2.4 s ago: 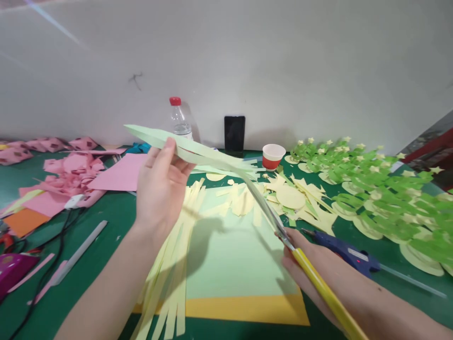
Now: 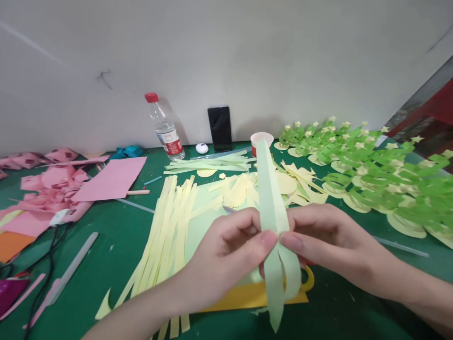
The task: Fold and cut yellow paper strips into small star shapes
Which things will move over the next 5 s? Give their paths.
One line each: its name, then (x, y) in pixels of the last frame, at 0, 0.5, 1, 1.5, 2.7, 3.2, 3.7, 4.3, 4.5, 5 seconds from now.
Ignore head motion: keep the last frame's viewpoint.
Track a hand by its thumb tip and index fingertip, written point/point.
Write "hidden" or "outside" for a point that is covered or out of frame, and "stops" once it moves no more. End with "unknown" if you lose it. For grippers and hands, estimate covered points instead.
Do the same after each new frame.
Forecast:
light green paper strip: (275, 231) (277, 235) (278, 239) (277, 248) (279, 265) (268, 275) (277, 279) (253, 279) (264, 274) (284, 229)
left hand: (277, 229)/(274, 250) (278, 231)/(283, 260) (277, 231)/(275, 265) (280, 234)/(273, 263) (276, 227)/(276, 262) (275, 228)/(259, 254) (276, 229)/(261, 262) (265, 218)/(253, 250) (269, 222)/(257, 247) (295, 236)/(293, 230)
right hand: (271, 237)/(298, 266) (273, 229)/(291, 259) (277, 235)/(301, 266) (273, 237)/(303, 264) (266, 237)/(292, 257) (269, 238)/(298, 262) (268, 240)/(293, 263) (284, 224)/(306, 246) (264, 219)/(271, 214) (269, 201)/(277, 199)

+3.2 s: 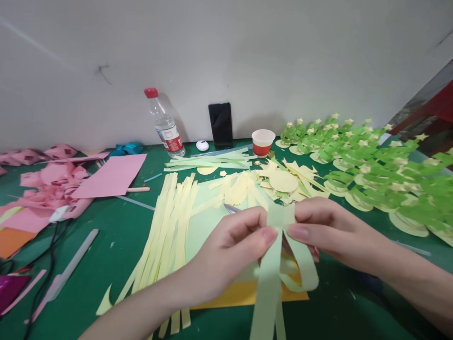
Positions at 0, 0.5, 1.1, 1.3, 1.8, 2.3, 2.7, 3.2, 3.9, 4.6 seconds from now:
light green paper strip: (270, 274) (280, 278) (255, 278) (266, 273) (287, 227) (273, 241) (265, 185) (216, 142) (214, 158) hidden
left hand: (279, 227)/(262, 252) (280, 227)/(264, 260) (268, 216)/(256, 249) (272, 220)/(259, 246) (299, 235)/(297, 229) (320, 272)/(305, 240) (231, 214)/(225, 222) (180, 151)/(180, 148) (215, 205)/(215, 199) (231, 172)/(230, 169)
right hand: (273, 236)/(302, 261) (271, 239)/(297, 262) (289, 222)/(310, 245) (267, 217)/(274, 212) (272, 199)/(280, 197) (279, 208)/(288, 208) (309, 163)/(319, 170) (246, 145)/(248, 140) (252, 190)/(252, 183) (256, 225)/(255, 224)

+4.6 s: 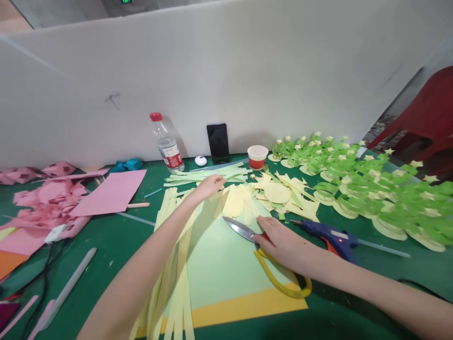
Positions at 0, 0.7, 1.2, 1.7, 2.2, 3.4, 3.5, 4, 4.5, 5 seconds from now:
yellow paper strip: hidden hidden hidden (184, 214) (217, 242) (264, 218) (259, 223) (261, 220) (258, 225) (253, 220)
small heap of yellow paper scraps: (237, 200) (241, 202) (244, 199) (250, 196) stops
left hand: (230, 186)/(228, 183) (235, 207)/(235, 200) (239, 211)/(239, 205) (197, 191)/(196, 185) (242, 206)/(245, 212) (261, 226)/(269, 222) (265, 229)/(267, 220) (258, 223)/(257, 226) (269, 235)/(253, 230) (272, 224)/(251, 233)
right hand: (255, 236)/(254, 235) (245, 227)/(244, 219) (243, 221)/(242, 212) (248, 251)/(242, 244) (232, 227)/(237, 233) (265, 218)/(266, 206) (262, 218)/(265, 207) (260, 227)/(260, 226) (257, 234)/(260, 247) (260, 238)/(266, 248)

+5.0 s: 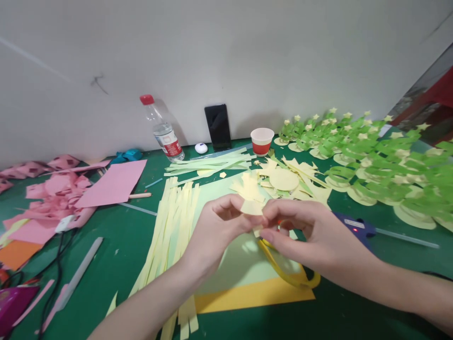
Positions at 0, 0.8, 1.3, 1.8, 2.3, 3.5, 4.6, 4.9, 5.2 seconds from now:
yellow paper strip: (253, 212) (249, 228) (247, 211) (252, 215) (264, 224) (273, 223) (273, 223) (273, 223) (267, 219)
left hand: (276, 217)/(250, 226) (290, 235)/(265, 245) (261, 209)/(261, 228) (264, 209)/(270, 235) (268, 237)/(291, 255) (267, 223)/(271, 216) (269, 217)/(272, 219) (270, 229)/(269, 219) (260, 215)/(265, 215)
right hand: (261, 232)/(269, 245) (252, 251)/(251, 229) (260, 219)/(258, 206) (266, 225)/(261, 217) (267, 217)/(270, 222) (269, 226)/(257, 207) (267, 223)/(259, 205) (269, 220)/(258, 201) (263, 215)/(260, 199)

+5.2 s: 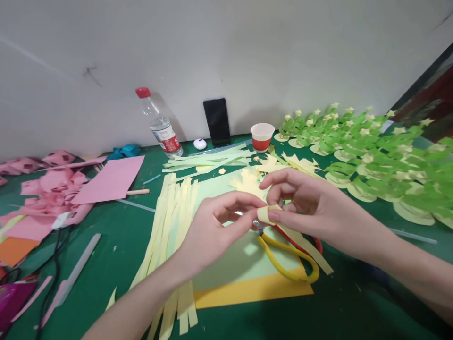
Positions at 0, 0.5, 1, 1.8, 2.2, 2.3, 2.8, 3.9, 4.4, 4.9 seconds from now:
yellow paper strip: (268, 215) (269, 211) (261, 213) (268, 221) (266, 222) (266, 222) (268, 221) (273, 245) (266, 221) (269, 240)
left hand: (261, 212)/(265, 211) (268, 234)/(277, 197) (271, 220)/(277, 205) (270, 226)/(274, 218) (273, 229)/(274, 214) (273, 230)/(275, 215) (268, 220)/(270, 212) (266, 222)/(263, 212) (274, 225)/(271, 256) (279, 243)/(266, 279)
right hand: (264, 212)/(260, 195) (264, 209)/(273, 216) (261, 213)/(263, 221) (273, 212)/(276, 205) (272, 220)/(274, 212) (271, 222)/(273, 211) (274, 219)/(276, 210) (261, 236)/(279, 255) (263, 218)/(279, 239) (254, 234)/(283, 267)

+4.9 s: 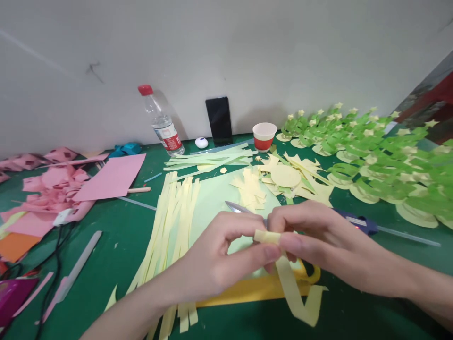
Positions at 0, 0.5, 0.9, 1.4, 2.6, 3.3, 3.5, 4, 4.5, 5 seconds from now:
yellow paper strip: (273, 240) (268, 220) (271, 226) (276, 233) (274, 245) (275, 228) (275, 234) (277, 230) (283, 247) (281, 249)
left hand: (284, 243)/(271, 279) (273, 225)/(270, 257) (275, 228)/(276, 223) (276, 226)/(282, 232) (271, 231)/(274, 238) (271, 218)/(269, 234) (276, 231)/(265, 246) (276, 231)/(266, 265) (279, 239)/(272, 277) (268, 228)/(261, 271)
right hand: (259, 234)/(288, 267) (260, 232)/(288, 252) (267, 239)/(296, 257) (274, 245)/(308, 258) (274, 241)/(292, 261) (266, 230)/(282, 252) (270, 229)/(279, 251) (275, 219)/(284, 240) (264, 229)/(284, 257) (259, 236)/(278, 262)

